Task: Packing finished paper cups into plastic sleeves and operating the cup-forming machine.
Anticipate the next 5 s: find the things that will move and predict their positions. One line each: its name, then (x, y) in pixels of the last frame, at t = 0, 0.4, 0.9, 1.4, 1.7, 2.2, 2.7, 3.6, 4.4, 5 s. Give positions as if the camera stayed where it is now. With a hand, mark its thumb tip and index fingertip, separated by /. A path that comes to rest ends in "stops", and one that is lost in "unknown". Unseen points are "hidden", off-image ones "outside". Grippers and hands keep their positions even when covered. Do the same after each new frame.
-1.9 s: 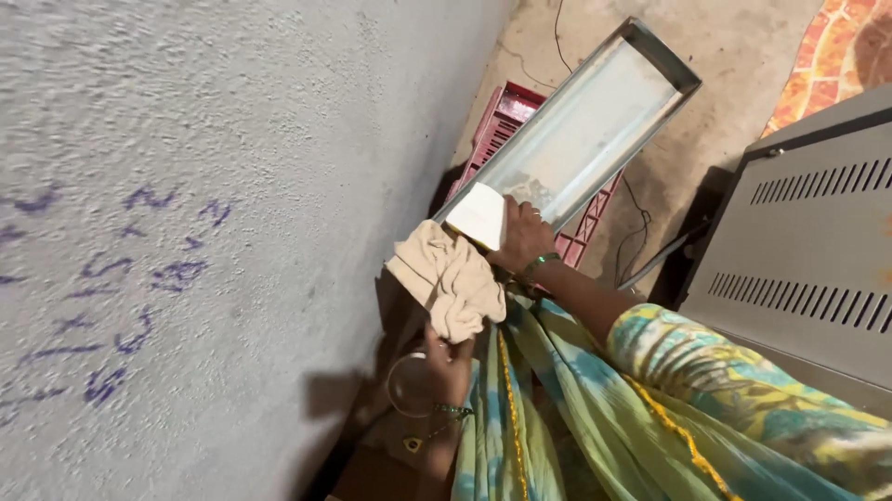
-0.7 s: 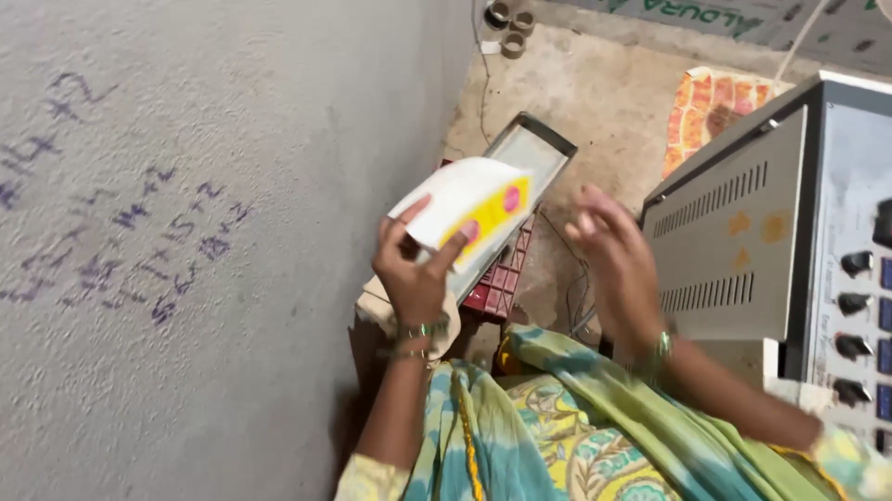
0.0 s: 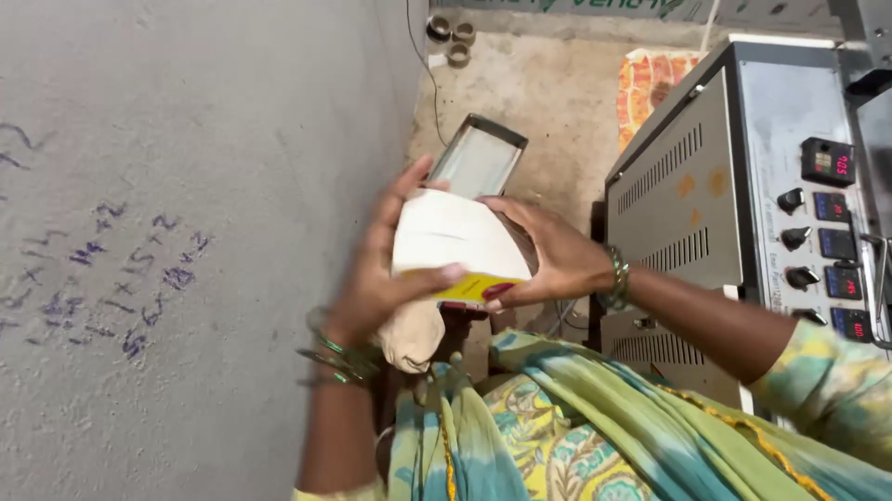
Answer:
thick stack of yellow and white cup blanks: (457, 248) (531, 211) (671, 115) (771, 71) (796, 78) (828, 74) (823, 60) outside outside outside
left hand: (461, 271)/(427, 165) (491, 227)/(437, 175) (642, 168)/(593, 112) (770, 98)/(744, 45) (710, 107)/(800, 46) (769, 107)/(806, 78) (756, 89)/(807, 65) outside outside outside
right hand: (501, 317)/(481, 206) (541, 266)/(570, 197) (654, 169)/(683, 133) (724, 129)/(753, 113) (727, 141)/(786, 112) (769, 117)/(826, 89) (775, 105)/(825, 76) (875, 39)/outside outside outside

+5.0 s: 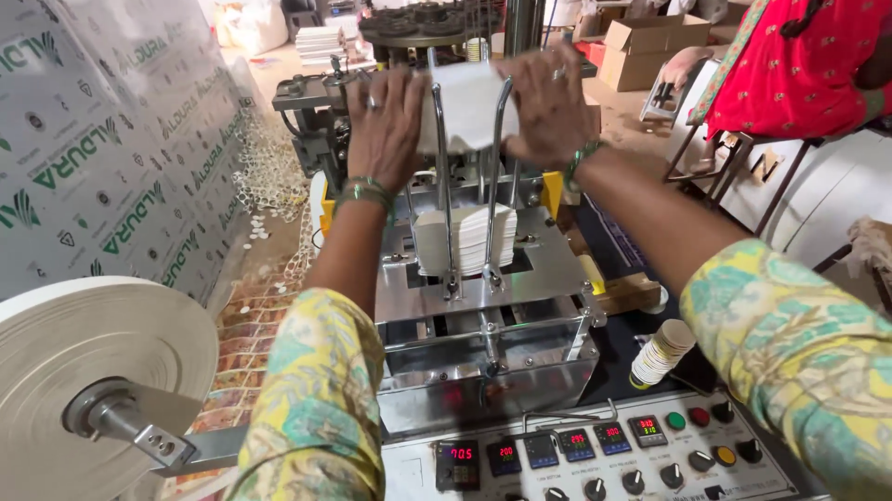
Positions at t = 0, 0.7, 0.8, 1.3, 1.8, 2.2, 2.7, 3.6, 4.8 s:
thick stack of yellow and white cup blanks: (466, 106) (480, 189) (469, 193) (469, 193) (469, 193) (469, 193) hidden hidden hidden
left hand: (405, 147)/(419, 74) (422, 214)/(445, 166) (418, 220)/(441, 168) (425, 248)/(425, 243) (434, 226)/(432, 218) (436, 198)/(433, 206) outside outside outside
right hand: (503, 135)/(504, 62) (526, 221)/(524, 168) (532, 218)/(524, 166) (514, 231)/(516, 241) (533, 210)/(520, 220) (533, 181)/(519, 193) (484, 301)/(483, 314) outside outside

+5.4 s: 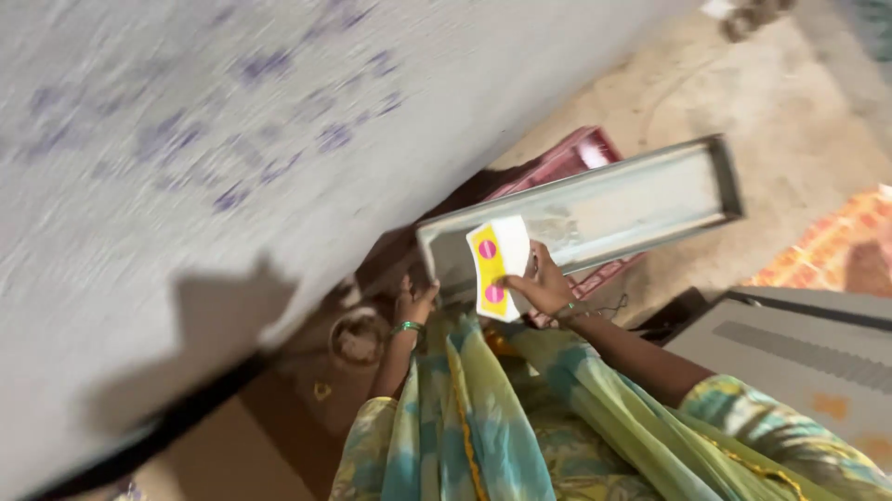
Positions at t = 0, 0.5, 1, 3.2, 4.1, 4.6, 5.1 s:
stack of yellow and white cup blanks: (499, 267) (686, 392) (873, 489) hidden outside outside outside
long metal tray: (583, 218) (535, 269) (680, 252) outside stops
left hand: (434, 285)/(404, 276) (417, 337)/(404, 337) (552, 253)/(532, 218) outside outside outside outside
right hand: (504, 279)/(524, 243) (690, 412)/(713, 382) outside outside outside outside outside

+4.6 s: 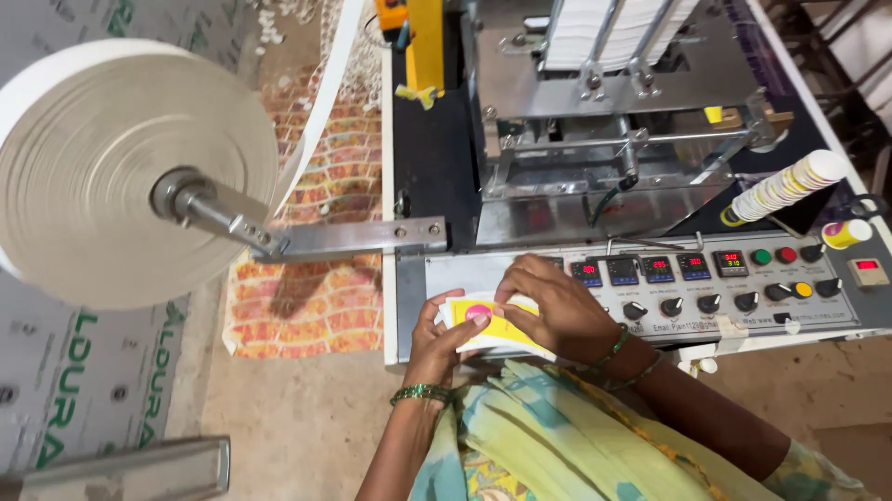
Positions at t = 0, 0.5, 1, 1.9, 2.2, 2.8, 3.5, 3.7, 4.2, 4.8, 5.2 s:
stack of yellow and white cup blanks: (495, 324) (498, 320) (490, 325) (470, 287) (467, 288) (447, 285) (333, 191) (372, 205) (357, 229) (431, 189) (452, 208)
single yellow cup blank with pink circles: (495, 320) (707, 258) (827, 178) (717, 117) stops
left hand: (483, 318)/(462, 293) (471, 318)/(459, 298) (468, 326)/(452, 311) (453, 314)/(448, 263) (448, 315)/(450, 258) (459, 304)/(438, 270) (343, 229)/(294, 226) (375, 248)/(327, 227) (341, 271)/(307, 227) (468, 330)/(413, 266) (466, 270)/(411, 219)
right hand: (507, 317)/(504, 297) (709, 268)/(708, 262) (864, 177)/(876, 177) (491, 317)/(476, 264) (480, 313)/(470, 263) (455, 299)/(430, 267) (418, 287)/(411, 210) (420, 183)/(422, 135) (419, 274)/(393, 174) (445, 233)/(461, 180) (468, 244)/(486, 188)

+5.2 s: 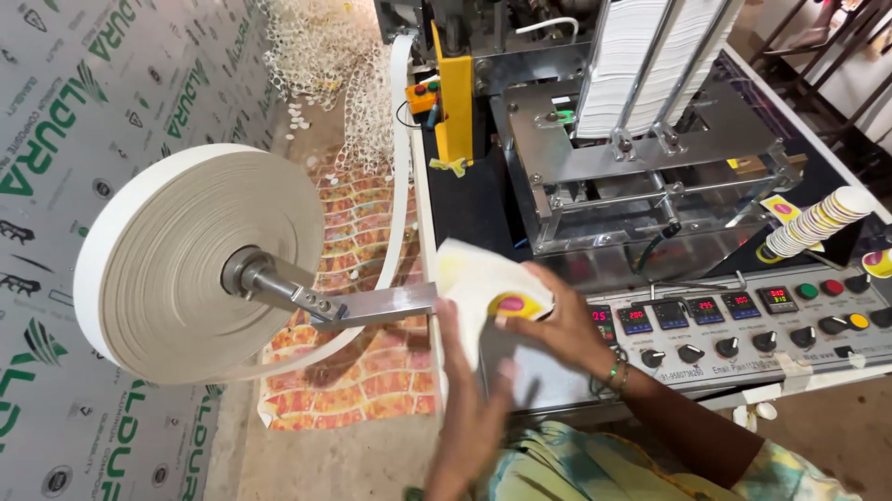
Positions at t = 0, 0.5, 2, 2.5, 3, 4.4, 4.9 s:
stack of yellow and white cup blanks: (488, 289) (517, 359) (675, 319) (772, 56) outside outside outside
left hand: (505, 363)/(448, 308) (488, 386)/(482, 320) (584, 344)/(617, 257) unknown
right hand: (504, 328)/(522, 269) (524, 387)/(517, 322) (701, 356)/(698, 264) unknown

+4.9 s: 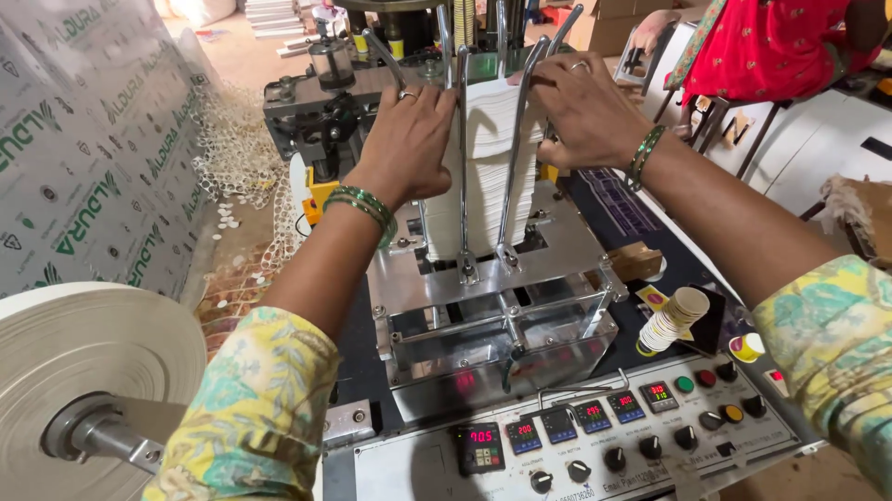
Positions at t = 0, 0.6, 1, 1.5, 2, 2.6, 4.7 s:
left hand: (431, 155)/(445, 89) (425, 158)/(435, 159) (442, 172)/(438, 184) (441, 132)/(437, 141) (416, 238)/(415, 242) (406, 237)/(405, 238) outside
right hand: (539, 142)/(517, 75) (557, 139)/(547, 135) (544, 139)/(532, 156) (542, 107)/(528, 117) (533, 218)/(526, 229) (542, 211)/(544, 215) outside

